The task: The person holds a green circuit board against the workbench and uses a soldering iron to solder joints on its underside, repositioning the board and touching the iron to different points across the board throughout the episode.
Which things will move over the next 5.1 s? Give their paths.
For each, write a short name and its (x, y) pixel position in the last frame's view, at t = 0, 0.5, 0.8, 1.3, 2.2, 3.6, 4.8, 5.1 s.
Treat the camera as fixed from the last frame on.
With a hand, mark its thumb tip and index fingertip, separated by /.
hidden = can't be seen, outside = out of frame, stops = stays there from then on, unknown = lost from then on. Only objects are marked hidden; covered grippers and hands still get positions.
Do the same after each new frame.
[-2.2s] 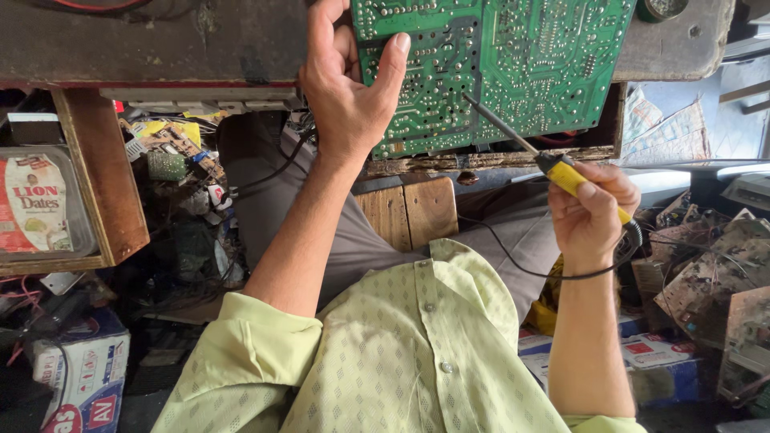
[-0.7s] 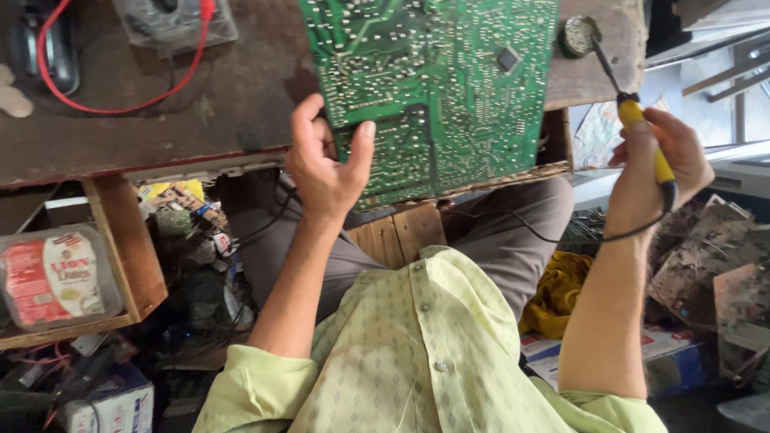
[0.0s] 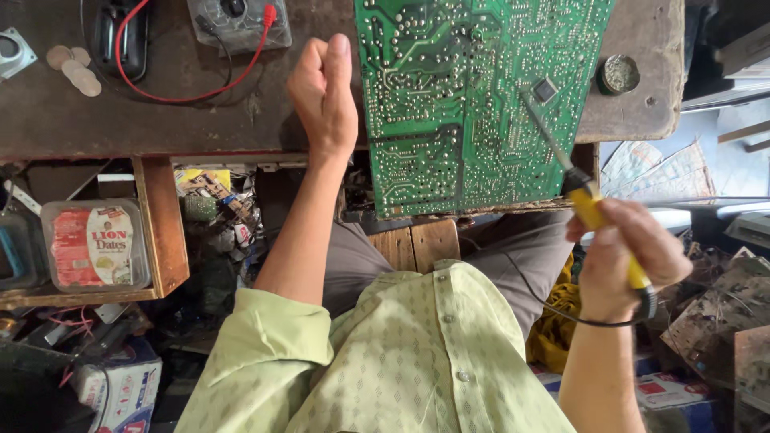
green circuit board: (474, 96) (477, 92) (480, 90) (482, 96) (482, 95) (477, 97) (478, 131) (478, 131)
yellow-handled soldering iron: (577, 185) (521, 162) (574, 151) (527, 196) (532, 142) (599, 146) (621, 266) (621, 266)
left hand: (339, 37)/(333, 73) (366, 67)/(345, 55) (416, 64)/outside (423, 63)/outside (425, 63)/outside (367, 82)/(372, 49) (171, 194)/(220, 170) (165, 189)/(219, 165)
right hand: (610, 222)/(609, 207) (535, 189)/(551, 176) (586, 200)/(602, 184) (546, 226)/(563, 209) (557, 166)/(559, 153) (579, 169)/(582, 164) (618, 227)/(613, 216) (614, 225)/(609, 214)

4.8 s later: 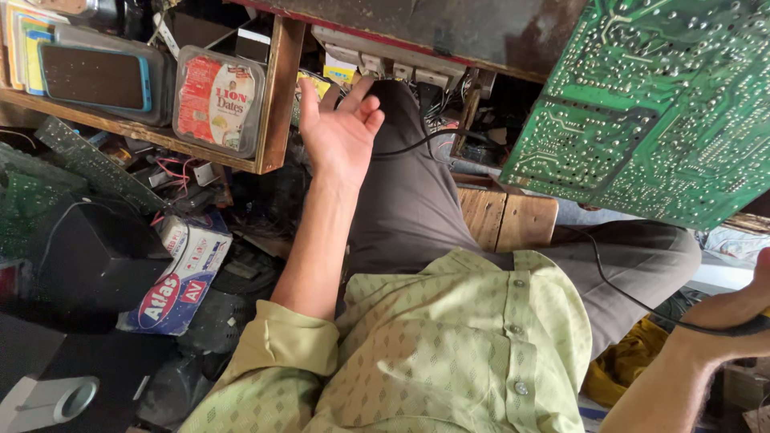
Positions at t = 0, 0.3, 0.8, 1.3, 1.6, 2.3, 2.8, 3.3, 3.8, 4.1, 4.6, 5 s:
green circuit board: (668, 96) (668, 96) (668, 96) (668, 96) (668, 96) (668, 96) (668, 96) (668, 96) (668, 96) (668, 96) (685, 82) (687, 85)
yellow-handled soldering iron: (760, 319) (760, 319) (768, 322) (764, 315) (766, 324) outside outside outside outside outside outside (734, 190)
left hand: (298, 72)/(342, 69) (297, 63)/(345, 61) (316, 72)/(383, 66) (317, 87)/(372, 84) (324, 83)/(382, 76) (355, 98)/(370, 94) (422, 97)/(418, 105) (425, 95)/(418, 101) (450, 53)/(447, 49) (476, 52)/(472, 45) outside (616, 4)/outside
right hand: outside outside outside outside/(760, 258) outside outside (746, 282)/outside outside outside outside outside (728, 233)/(765, 222)

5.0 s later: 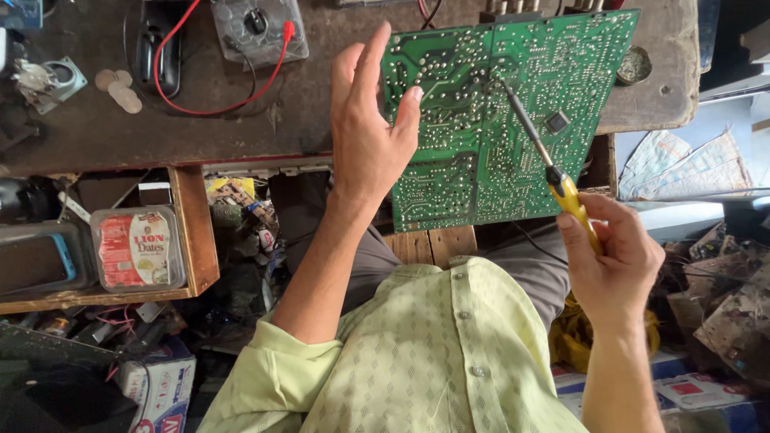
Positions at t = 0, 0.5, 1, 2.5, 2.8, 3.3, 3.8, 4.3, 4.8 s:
yellow-handled soldering iron: (558, 183) (521, 181) (517, 179) (514, 178) (522, 171) (519, 174) (516, 176) (513, 180) (598, 195)
left hand: (413, 91)/(382, 32) (407, 125)/(372, 50) (408, 125)/(373, 51) (423, 105)/(375, 48) stops
right hand: (568, 215)/(586, 200) (536, 208)/(547, 187) (532, 207)/(542, 184) (531, 202)/(534, 182) (538, 194)/(543, 176) (536, 196)/(544, 177) (532, 197)/(534, 180) (528, 205)/(530, 187) (619, 219)/(624, 197)

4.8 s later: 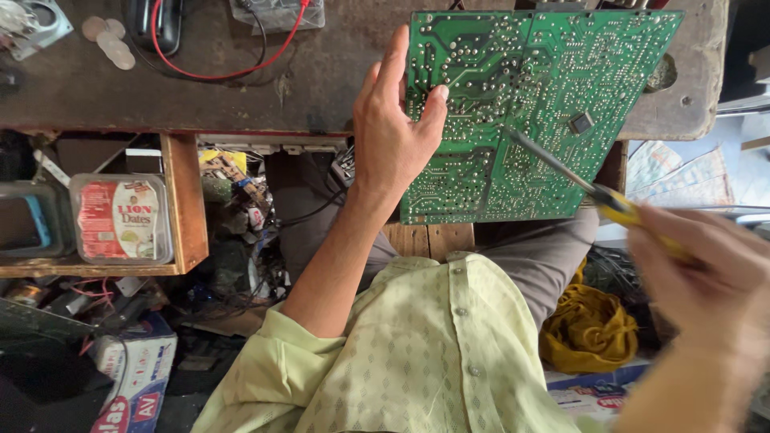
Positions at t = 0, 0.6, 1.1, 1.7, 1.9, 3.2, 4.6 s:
green circuit board: (515, 117) (510, 118) (516, 135) (513, 139) (513, 138) (526, 135) (530, 136)
yellow-handled soldering iron: (611, 202) (662, 161) (697, 132) (702, 127) (679, 130) (620, 196) (523, 186)
left hand: (439, 90)/(396, 23) (427, 92)/(389, 23) (429, 113)/(392, 50) (431, 117)/(391, 55) (433, 116)/(390, 54) (439, 118)/(396, 53) (413, 108)/(404, 48)
right hand: (630, 229)/(638, 207) (609, 204)/(611, 186) (714, 161)/(724, 148) (713, 146)/(723, 135) (702, 151)/(713, 141) (631, 214)/(651, 199) (538, 209)/(549, 189)

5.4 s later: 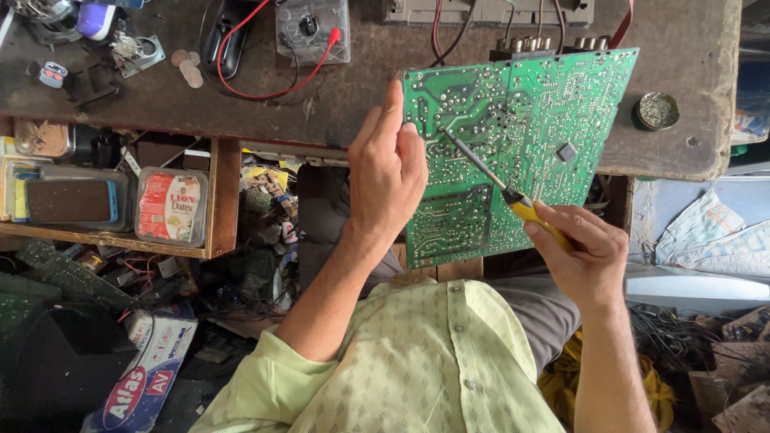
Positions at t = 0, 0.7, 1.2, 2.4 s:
green circuit board: (509, 156) (508, 157) (527, 166) (512, 165)
yellow-handled soldering iron: (517, 202) (514, 208) (529, 231) (533, 229)
left hand: (404, 127)/(396, 78) (406, 128)/(397, 80) (435, 152)/(429, 100) (411, 142)/(404, 95)
right hand: (532, 226)/(539, 205) (530, 227)/(534, 208) (545, 252)/(554, 233) (547, 258)/(558, 238)

